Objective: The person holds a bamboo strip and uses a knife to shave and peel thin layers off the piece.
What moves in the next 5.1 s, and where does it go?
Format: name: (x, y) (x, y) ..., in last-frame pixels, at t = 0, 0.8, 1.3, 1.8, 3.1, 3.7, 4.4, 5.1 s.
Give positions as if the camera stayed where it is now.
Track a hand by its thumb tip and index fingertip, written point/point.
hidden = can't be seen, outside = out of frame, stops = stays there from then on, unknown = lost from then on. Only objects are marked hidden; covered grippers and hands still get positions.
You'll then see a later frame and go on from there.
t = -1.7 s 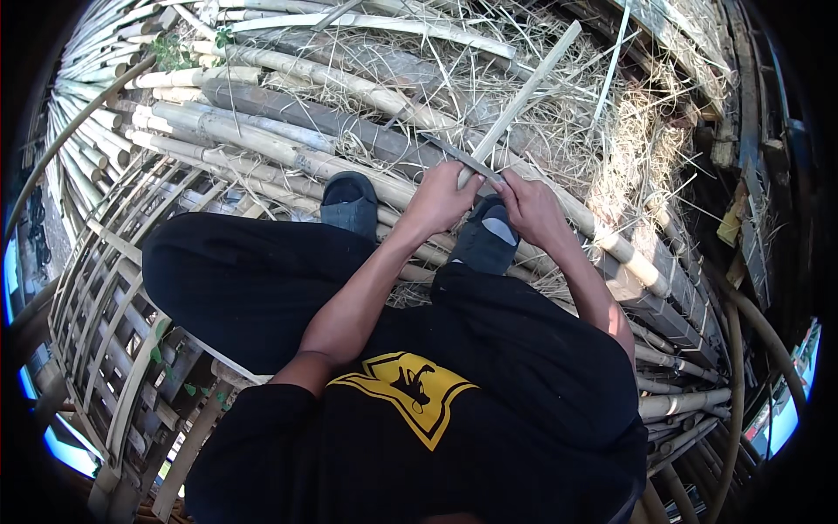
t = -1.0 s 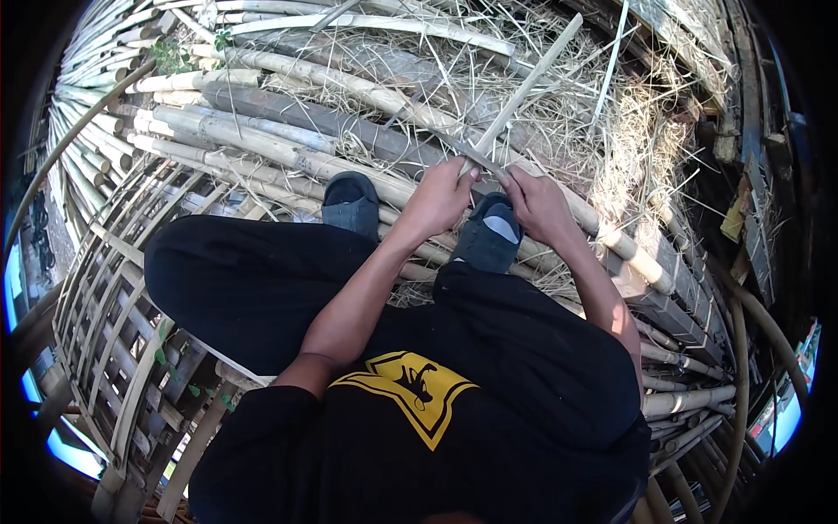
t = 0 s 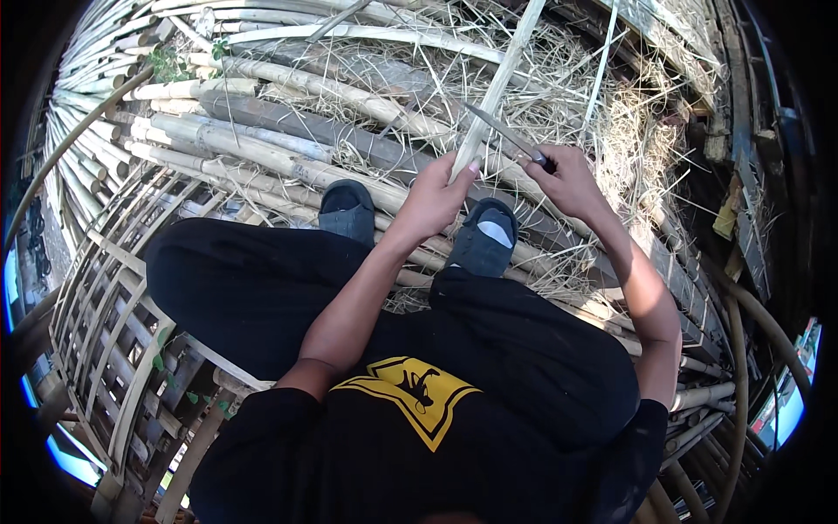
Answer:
flat bamboo strip: (495, 92) (448, 57) (479, 85) (488, 94) (488, 95) (458, 131) (462, 135) (456, 141)
black-handled knife: (512, 136) (465, 108) (513, 74) (522, 82) (479, 79) (460, 124) stops
left hand: (479, 163)/(475, 175) (456, 137)/(459, 151) (470, 151)/(474, 172) (475, 156)/(474, 178) (464, 145)/(479, 170) (459, 138)/(471, 159) (462, 142)/(463, 166) (464, 142)/(466, 164)
right hand: (528, 163)/(542, 173) (491, 107)/(503, 104) (532, 75)/(545, 73) (546, 94)/(558, 96) (496, 90)/(492, 98) (475, 140)/(483, 152) (489, 148)/(501, 156) (493, 144)/(500, 146)

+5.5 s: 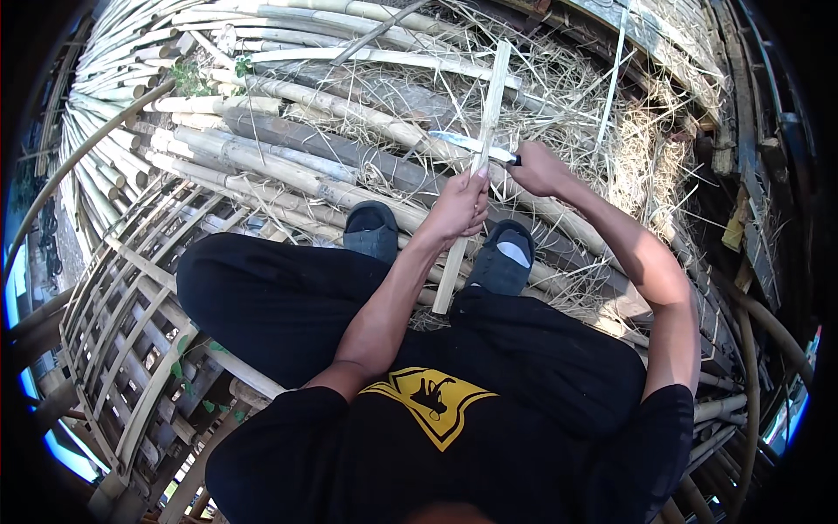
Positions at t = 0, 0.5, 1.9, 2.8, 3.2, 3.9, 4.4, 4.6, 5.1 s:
flat bamboo strip: (478, 170) (479, 172) (487, 147) (481, 182) (482, 164) (437, 176) (459, 154) (449, 141) (456, 147)
black-handled knife: (486, 148) (488, 148) (542, 98) (528, 133) (514, 120) (492, 165) (498, 127) (484, 152) (472, 166)
left hand: (485, 169)/(487, 190) (486, 172)/(486, 193) (496, 182)/(483, 194) (493, 172)/(504, 177) (434, 129)/(472, 140) (369, 166)/(407, 189) (378, 107)/(414, 141) (352, 81)/(398, 116) (376, 93)/(412, 131)
right hand: (508, 173)/(514, 179) (513, 166)/(523, 171) (538, 125)/(552, 146) (502, 135)/(507, 150) (491, 121)/(496, 139) (478, 169)/(478, 187) (512, 159)/(513, 163) (501, 189)/(509, 194) (474, 198)/(475, 213)

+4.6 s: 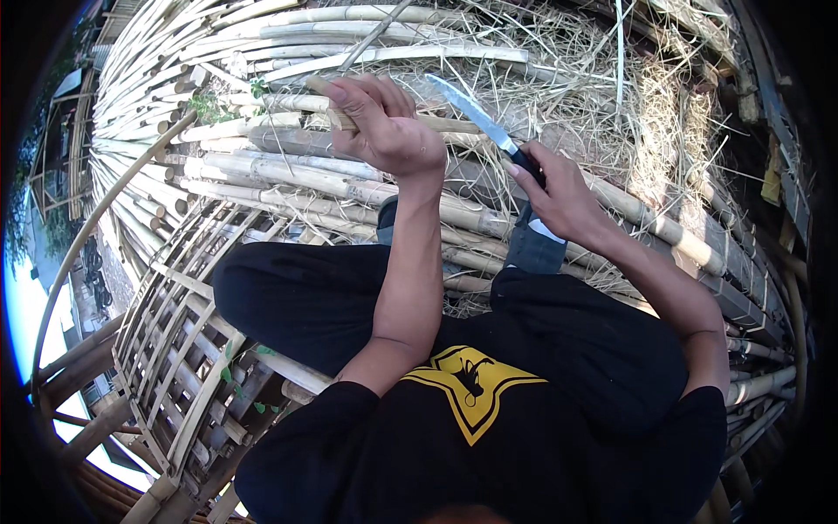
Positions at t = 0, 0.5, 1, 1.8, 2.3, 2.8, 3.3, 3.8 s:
flat bamboo strip: (432, 124) (438, 129) (441, 132) (437, 133) (440, 135) (451, 135) stops
black-handled knife: (492, 130) (488, 147) (493, 131) (494, 126) (524, 103) (526, 120) (491, 146) (494, 131)
left hand: (322, 91)/(382, 111) (344, 96)/(396, 122) (348, 100)/(399, 129) (341, 105)/(393, 130) (352, 105)/(400, 132) (363, 101)/(410, 133) (367, 95)/(415, 117) (356, 104)/(404, 130)
right hand: (514, 165)/(526, 169) (494, 179)/(499, 193) (500, 165)/(508, 174) (508, 169)/(517, 168) (516, 147)/(524, 146) (506, 158)/(513, 161) (492, 170)/(503, 171) (503, 156)/(516, 160)

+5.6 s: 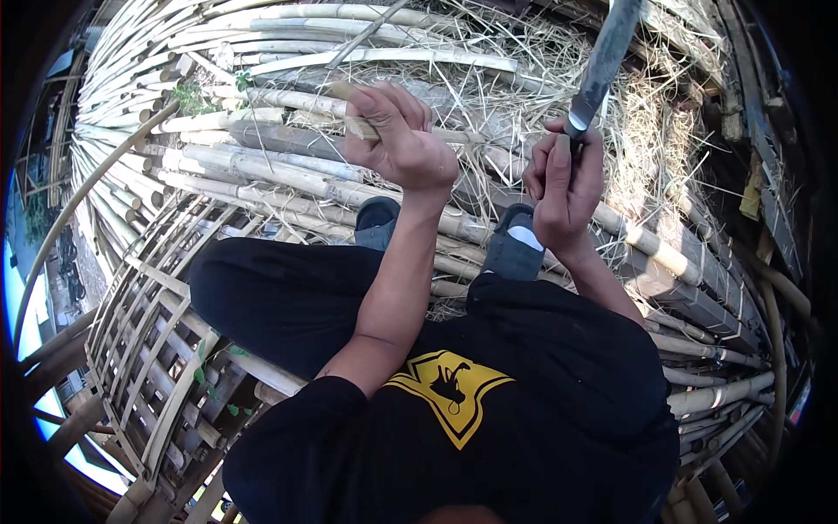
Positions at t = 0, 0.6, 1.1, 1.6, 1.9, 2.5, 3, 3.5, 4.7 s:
black-handled knife: (593, 86) (510, 92) (515, 114) (500, 131) (482, 132) (487, 144) (495, 155) (498, 157) (548, 124)
left hand: (361, 88)/(405, 122) (353, 86)/(402, 115) (350, 83)/(397, 115) (338, 79)/(388, 107) (357, 83)/(404, 111) (365, 75)/(408, 107) (363, 80)/(408, 115) (358, 83)/(401, 116) (345, 71)/(400, 92)
right hand: (543, 148)/(536, 136) (514, 150)/(512, 155) (502, 153)/(502, 166) (502, 155)/(500, 171) (504, 167)/(511, 166) (500, 171)/(511, 171) (507, 173)/(515, 176) (505, 177)/(515, 186) (504, 165)/(501, 175)

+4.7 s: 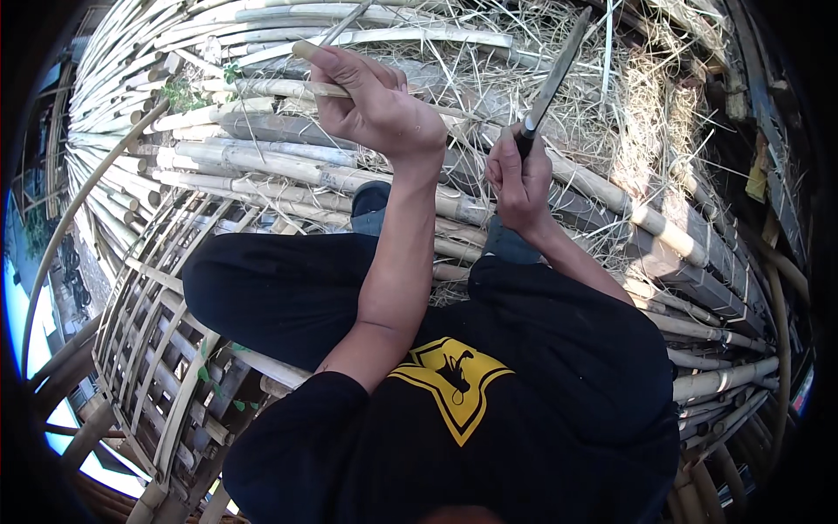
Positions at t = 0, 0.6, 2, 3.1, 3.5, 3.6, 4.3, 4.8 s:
flat bamboo strip: (426, 107) (433, 104) (434, 117) (460, 114) (460, 114) (461, 113) (455, 113) (469, 115)
black-handled knife: (542, 100) (485, 139) (581, 84) (534, 98) (575, 98) (482, 119) (568, 84) (488, 133)
left hand: (315, 57)/(377, 74) (310, 52)/(367, 76) (303, 106)/(369, 122) (373, 70)/(416, 104) (376, 66)/(413, 103) (376, 67)/(413, 106) (361, 73)/(407, 106) (397, 72)/(432, 104)
right hand: (497, 145)/(494, 155) (480, 163)/(486, 172) (568, 130)/(543, 130) (507, 140)/(509, 144) (511, 132)/(517, 137) (500, 150)/(509, 155) (525, 137)/(518, 137) (504, 152)/(508, 158)

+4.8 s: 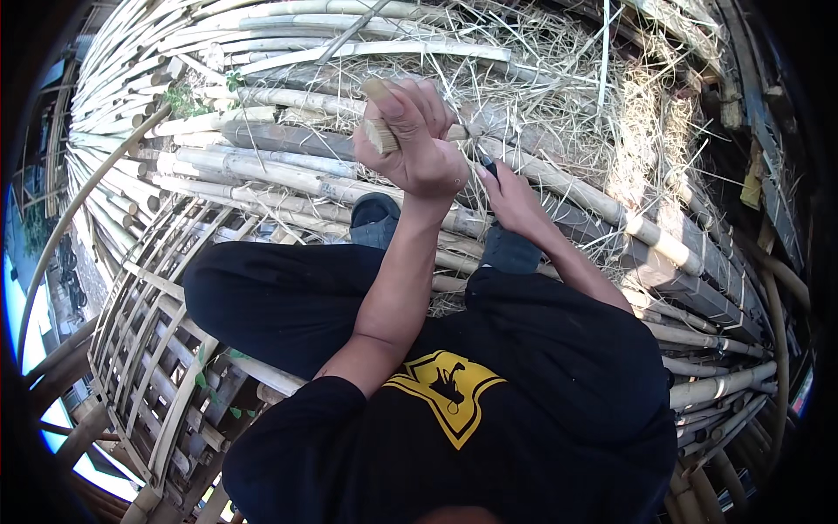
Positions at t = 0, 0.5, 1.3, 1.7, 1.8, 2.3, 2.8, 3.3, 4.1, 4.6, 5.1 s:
flat bamboo strip: (452, 132) (437, 133) (442, 131) (440, 131) (427, 133) (432, 132) (442, 131) (441, 130) (432, 129) (406, 132) (413, 131)
black-handled knife: (474, 147) (489, 129) (472, 136) (471, 140) (495, 100) (549, 89) (498, 124) (472, 144) (479, 157) (534, 118) (564, 116)
left hand: (383, 94)/(417, 123) (361, 94)/(398, 126) (353, 99)/(391, 131) (356, 92)/(393, 128) (347, 93)/(386, 129) (353, 91)/(392, 123) (355, 88)/(396, 121) (356, 80)/(399, 113) (349, 83)/(391, 117) (257, 131)/(324, 148) (203, 152)/(251, 168)
right hand: (490, 165)/(495, 170) (494, 149)/(495, 160) (480, 152)/(485, 168) (478, 161)/(484, 166) (488, 142)/(490, 148) (514, 143)/(507, 153) (488, 161)/(485, 166) (483, 154)/(490, 164) (489, 165)/(493, 165) (523, 144)/(515, 160) (544, 137)/(525, 152)

